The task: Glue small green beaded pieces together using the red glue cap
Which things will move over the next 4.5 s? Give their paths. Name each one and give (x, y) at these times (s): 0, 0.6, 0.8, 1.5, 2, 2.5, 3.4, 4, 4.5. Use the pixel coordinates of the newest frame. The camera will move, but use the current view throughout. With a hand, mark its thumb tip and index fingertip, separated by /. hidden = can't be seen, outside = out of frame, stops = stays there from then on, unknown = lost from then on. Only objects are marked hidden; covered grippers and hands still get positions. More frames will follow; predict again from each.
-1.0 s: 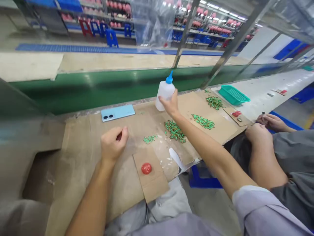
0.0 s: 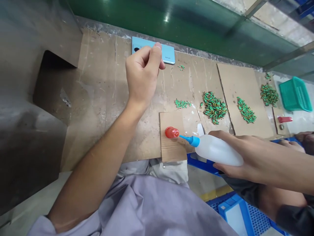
white glue bottle with blue nozzle: (217, 150) (224, 145) (225, 144) (225, 144) (225, 144) (224, 144) (222, 146) (274, 61) (223, 49)
left hand: (164, 39)/(161, 71) (160, 42)/(159, 72) (161, 42)/(160, 71) (162, 41)/(160, 71) (159, 43)/(160, 73) (159, 44)/(159, 72) (153, 47)/(156, 71) (146, 56)/(150, 73) (150, 55)/(153, 73)
right hand: (215, 162)/(208, 141) (217, 158)/(213, 137) (215, 158)/(213, 133) unknown

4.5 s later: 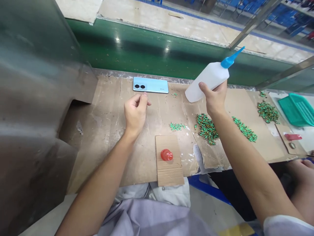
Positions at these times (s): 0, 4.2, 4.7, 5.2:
tiny green bead piece: hidden hidden (181, 129) (184, 157)
right hand: (198, 84)/(211, 73) (183, 128)/(181, 129) (184, 127)/(183, 127) (188, 153)/(187, 147)

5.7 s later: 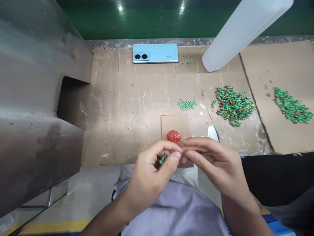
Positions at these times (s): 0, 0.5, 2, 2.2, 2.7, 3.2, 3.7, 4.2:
tiny green bead piece: (184, 152) hidden (194, 139) (186, 138) (183, 138) (182, 137) (183, 138) (193, 143)
green and gold beaded piece: (162, 159) (167, 166) (166, 153) (159, 150) (158, 147) (158, 149) (153, 150) (160, 148)
left hand: (179, 152)/(181, 156) (186, 163)/(189, 172) (172, 154)/(176, 153) (167, 151)/(164, 151) (163, 148)/(163, 148) (163, 149)/(163, 151) (165, 150)/(164, 148) (164, 149)/(165, 147)
right hand: (185, 155)/(187, 149) (189, 168)/(183, 172) (193, 144)/(194, 146) (188, 140)/(188, 141) (183, 139)/(184, 141) (183, 139)/(183, 142) (183, 139)/(184, 142) (196, 143)/(195, 144)

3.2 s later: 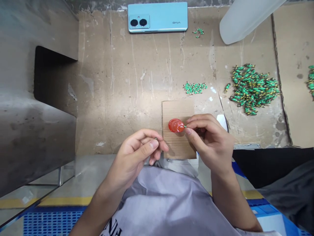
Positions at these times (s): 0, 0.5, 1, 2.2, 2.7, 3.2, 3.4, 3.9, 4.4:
tiny green bead piece: (185, 127) (186, 127) (197, 133) (198, 134) (189, 160) (181, 159) (181, 159) (179, 160) hidden
green and gold beaded piece: (156, 139) (150, 140) (158, 138) (169, 153) (176, 161) (179, 163) stops
left hand: (162, 140)/(161, 142) (164, 141)/(163, 138) (163, 139)/(165, 137) (174, 153)/(172, 151) (181, 164)/(175, 158) (184, 167)/(182, 159) (182, 166)/(182, 159) (186, 166)/(182, 159) (187, 172)/(180, 162)
right hand: (185, 129)/(186, 131) (186, 128)/(187, 131) (201, 133)/(199, 134) (202, 136)/(201, 136) (189, 159)/(191, 164) (181, 159)/(182, 164) (181, 158)/(182, 164) (179, 158)/(181, 164) (180, 162)/(179, 165)

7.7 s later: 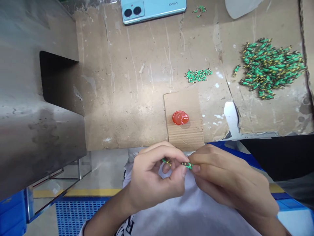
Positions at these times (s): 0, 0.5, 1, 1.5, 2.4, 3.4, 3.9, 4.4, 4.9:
green and gold beaded piece: (187, 165) (236, 117) hidden hidden hidden hidden hidden hidden hidden
green and gold beaded piece: (166, 161) (165, 143) (155, 140) (149, 140) hidden hidden (179, 142) (171, 137) (165, 137)
tiny green bead piece: hidden hidden hidden hidden (191, 139) (188, 150) (199, 120) (189, 117) (189, 118)
left hand: (186, 164)/(191, 166) (172, 143)/(177, 129) (158, 142)/(162, 129) (154, 141)/(155, 141) (190, 141)/(193, 142) (200, 157)/(189, 151) (183, 142)/(188, 137) (174, 137)/(175, 135) (167, 134)/(166, 136)
right hand: (196, 171)/(187, 177) (237, 124)/(234, 124) (232, 70)/(227, 68) (210, 76)/(207, 78) (191, 141)/(191, 142) (189, 149)/(185, 152) (200, 124)/(198, 125) (191, 120)/(191, 120) (192, 120)/(192, 121)

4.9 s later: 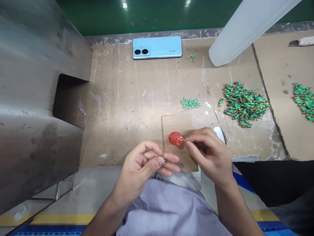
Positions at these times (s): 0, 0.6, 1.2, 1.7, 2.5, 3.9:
green and gold beaded piece: (162, 159) (166, 164) (173, 163) (171, 168) (165, 161) (177, 171)
tiny green bead piece: (184, 140) (191, 140) (197, 146) (202, 146) (190, 162) (179, 167)
left hand: (165, 157)/(164, 158) (173, 172)/(170, 154) (171, 165)/(172, 163) (174, 167)/(172, 168) (172, 167)/(166, 154) (183, 178)/(179, 166)
right hand: (186, 142)/(186, 143) (194, 142)/(194, 143) (201, 147)/(199, 149) (204, 149)/(203, 149) (189, 163)/(190, 164) (177, 167)/(180, 173)

